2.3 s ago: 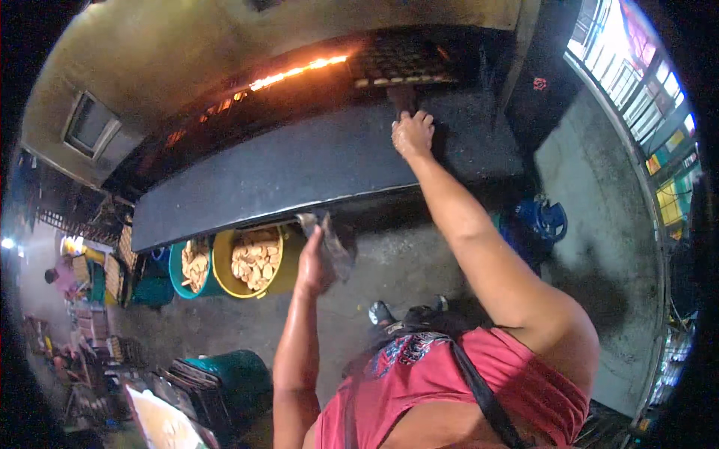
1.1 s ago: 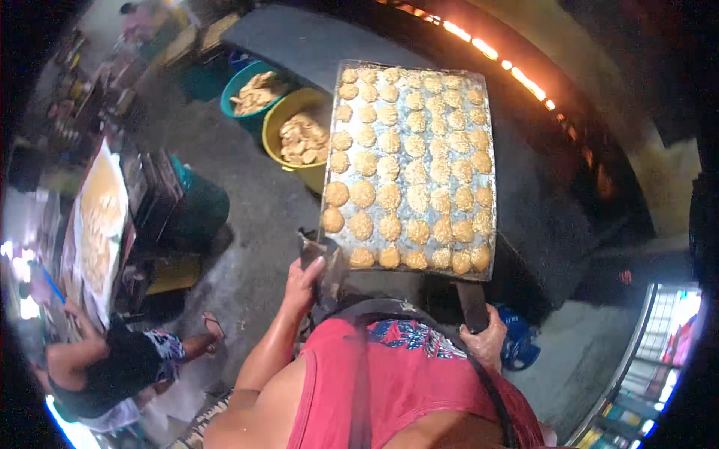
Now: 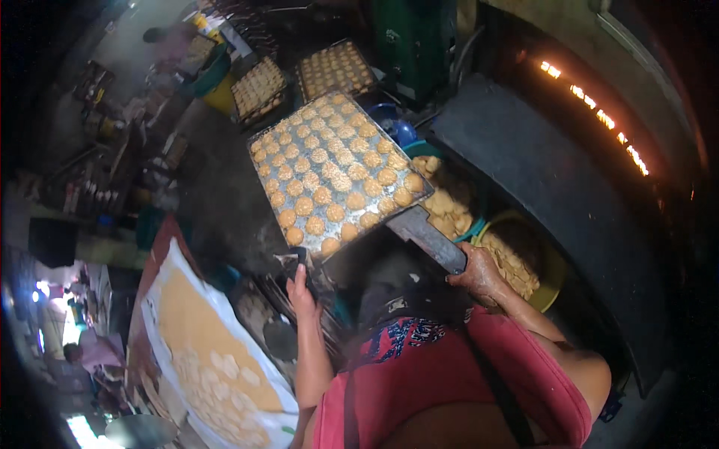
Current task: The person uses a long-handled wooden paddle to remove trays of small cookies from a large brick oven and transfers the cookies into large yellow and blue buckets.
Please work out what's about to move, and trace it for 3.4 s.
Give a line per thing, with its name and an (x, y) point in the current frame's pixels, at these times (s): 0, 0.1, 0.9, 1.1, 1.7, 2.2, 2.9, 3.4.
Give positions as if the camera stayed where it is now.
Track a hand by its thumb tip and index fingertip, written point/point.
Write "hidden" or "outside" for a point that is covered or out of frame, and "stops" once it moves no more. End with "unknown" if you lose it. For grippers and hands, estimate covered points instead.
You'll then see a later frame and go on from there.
wooden paddle: (409, 222) (413, 230) outside hidden hidden hidden hidden hidden
dark rag pot holder: (301, 267) (299, 264) outside outside hidden hidden hidden hidden
tray of golden cookies: (335, 171) (337, 176) (317, 141) stops
left hand: (300, 268)/(299, 263) (299, 260)/(301, 253) outside outside unknown
right hand: (449, 277)/(454, 249) (458, 296)/(464, 269) outside unknown

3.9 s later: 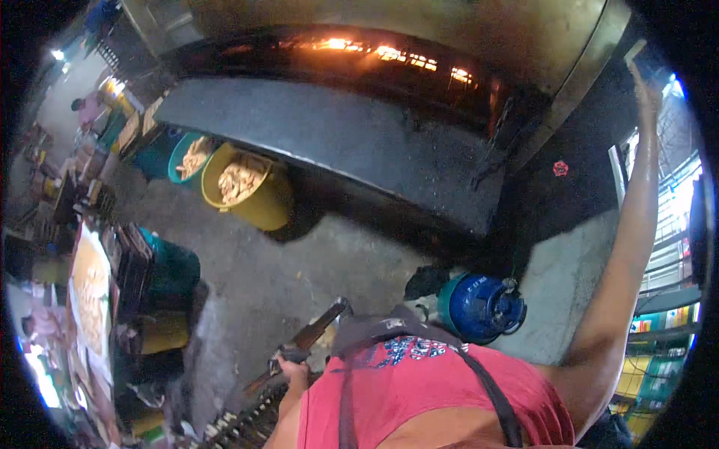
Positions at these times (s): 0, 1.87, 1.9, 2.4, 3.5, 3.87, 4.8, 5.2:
wooden paddle: (301, 342) (198, 148) (195, 149) (183, 143) (176, 122) (173, 124) (172, 131) (180, 134)
dark rag pot holder: (289, 358) (189, 188) (186, 190) (171, 179) (163, 178) (159, 146) (185, 115) (168, 131)
tray of dark browned cookies: hidden hidden hidden hidden hidden (141, 130) (164, 115) (157, 118)
left hand: (325, 358)/(332, 351) (188, 182)/(196, 183) (185, 184)/(194, 185) (170, 174)/(174, 178) (162, 172)/(166, 174) (157, 140)/(161, 141) (180, 110)/(182, 112) (167, 127)/(170, 128)

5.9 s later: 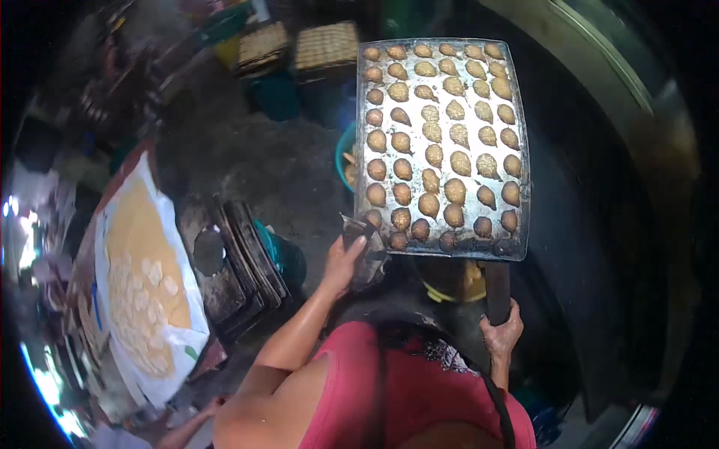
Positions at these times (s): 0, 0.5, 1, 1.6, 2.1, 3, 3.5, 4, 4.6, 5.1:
wooden paddle: (497, 275) (406, 153) (321, 82) (244, 66) (215, 45) (196, 44) (223, 45) (262, 109) (469, 287) (596, 337)
dark rag pot holder: (365, 247) (296, 163) (244, 106) (193, 94) (177, 76) (150, 62) (199, 31) (258, 57) (376, 180) (398, 228)
tray of dark browned cookies: (440, 146) (311, 70) (244, 45) (192, 48) (181, 38) (131, 62) hidden hidden hidden hidden
left hand: (363, 237)/(361, 232) (293, 158)/(296, 156) (240, 100)/(243, 103) (191, 90)/(195, 92) (175, 78)/(176, 78) (148, 60)/(152, 62) (197, 27)/(203, 28) (259, 52)/(265, 54) (375, 182)/(387, 183) (402, 224)/(398, 215)
right hand: (483, 314)/(506, 296) (421, 188)/(432, 170) (339, 100)/(348, 91) (255, 76)/(266, 66) (220, 54)/(225, 46) (196, 54)/(204, 45) (191, 82)/(205, 78) (211, 124)/(215, 142) (358, 278)/(377, 313) (550, 375)/(563, 379)

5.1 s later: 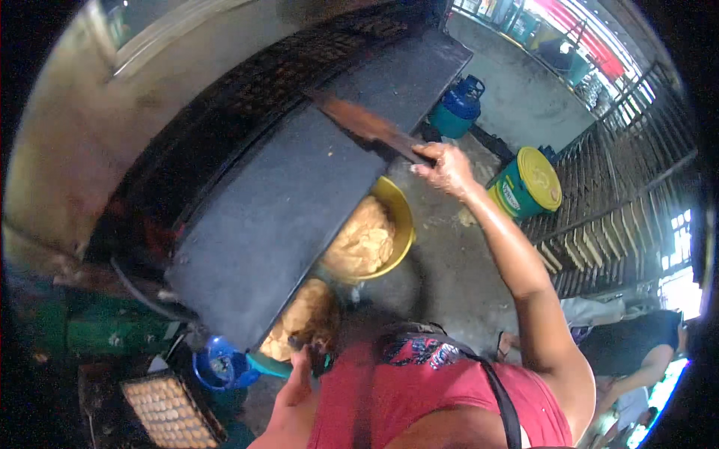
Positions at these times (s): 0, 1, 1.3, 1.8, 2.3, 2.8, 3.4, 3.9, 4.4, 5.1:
wooden paddle: (365, 123) (378, 121) (444, 154) (454, 67) (379, 56) (389, 57) (476, 114) (496, 116) (470, 122) (412, 100)
dark rag pot holder: (312, 346) (385, 230) (416, 194) (397, 276) (391, 260) (458, 217) (463, 147) (508, 173) (527, 207) (506, 201)
tray of brown-edged cookies: hidden (312, 112) (368, 141) (326, 217) (304, 203) stops
tray of golden cookies: hidden hidden hidden hidden hidden (361, 51) (437, 85) (452, 111) (454, 178) (455, 187)
left hand: (307, 345)/(300, 350) (375, 237)/(372, 219) (407, 197)/(404, 193) (384, 280)/(378, 273) (388, 268)/(380, 263) (445, 218)/(440, 206) (455, 137)/(454, 140) (507, 166)/(495, 173) (527, 208)/(519, 214) (505, 198)/(500, 204)
right hand: (418, 170)/(417, 150) (415, 147)/(406, 132) (476, 168)/(470, 154) (495, 86)/(487, 77) (403, 72)/(398, 65) (404, 76)/(401, 68) (501, 136)/(491, 118) (514, 126)/(500, 114) (492, 114)/(474, 107) (436, 62)/(416, 59)

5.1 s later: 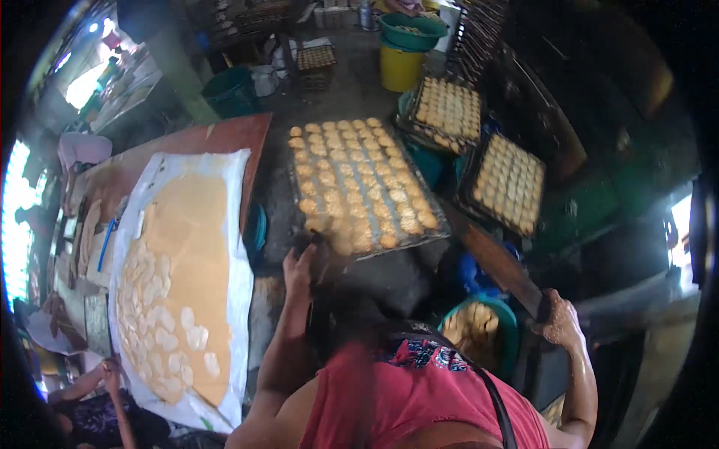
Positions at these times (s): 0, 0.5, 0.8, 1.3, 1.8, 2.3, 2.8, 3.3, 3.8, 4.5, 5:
wooden paddle: (492, 254) (459, 231) (461, 248) (432, 176) (453, 192) (463, 140) (315, 287) outside hidden hidden hidden
dark rag pot holder: (311, 249) (332, 220) (344, 210) (332, 192) (347, 236) (370, 303) (410, 358) outside outside outside hidden
tray of golden cookies: (362, 183) (387, 157) (403, 161) (374, 131) (371, 152) (379, 133) (379, 133) hidden hidden hidden hidden
left hand: (313, 246)/(314, 242) (332, 207)/(334, 208) (342, 208)/(340, 208) (330, 201)/(331, 188) (332, 198)/(322, 198) (363, 285)/(358, 294) (403, 372)/(407, 379) outside outside outside outside
right hand: (537, 329)/(549, 298) (488, 289)/(495, 258) (470, 297)/(487, 276) (448, 216)/(462, 196) (485, 243)/(492, 228) (520, 156)/(513, 143) (399, 202)/(364, 204) outside outside unknown

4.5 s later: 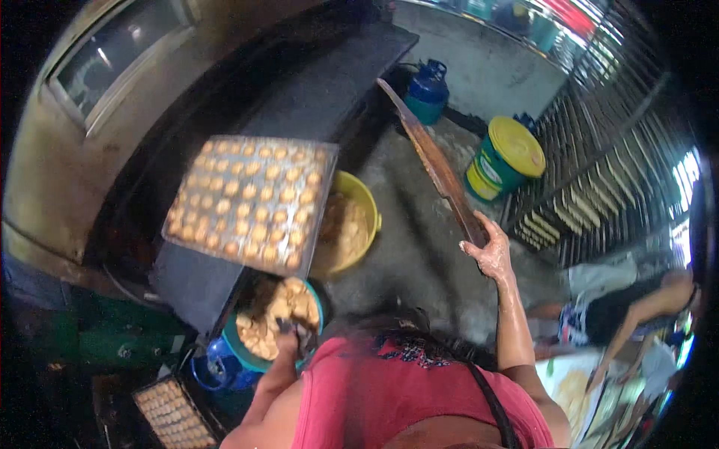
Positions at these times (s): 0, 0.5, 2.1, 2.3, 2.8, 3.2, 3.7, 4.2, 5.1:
wooden paddle: (435, 163) (399, 43) (419, 55) (435, 69) (456, 85) (431, 124) (341, 222) (345, 259) (422, 204)
dark rag pot holder: (297, 333) hidden (425, 78) (437, 81) (477, 131) (488, 202) (388, 357) (225, 365) (360, 215)
tray of golden cookies: hidden hidden (423, 12) (441, 14) (477, 35) (519, 84) (422, 222) (172, 332) (207, 293)
left hand: (298, 324)/(290, 327) (361, 272)/(360, 285) (410, 72)/(412, 72) (431, 74)/(425, 83) (474, 128)/(467, 141) (485, 201)/(476, 211) (380, 357)/(370, 363) (212, 370)/(208, 368) (339, 208)/(340, 206)
right hand: (466, 246)/(479, 214) (430, 60)/(428, 50) (437, 68)/(430, 58) (460, 77)/(451, 69) (479, 92)/(464, 82) (458, 118)/(435, 112) (395, 173)/(361, 171) (419, 233)/(400, 221) (483, 199)/(470, 183)

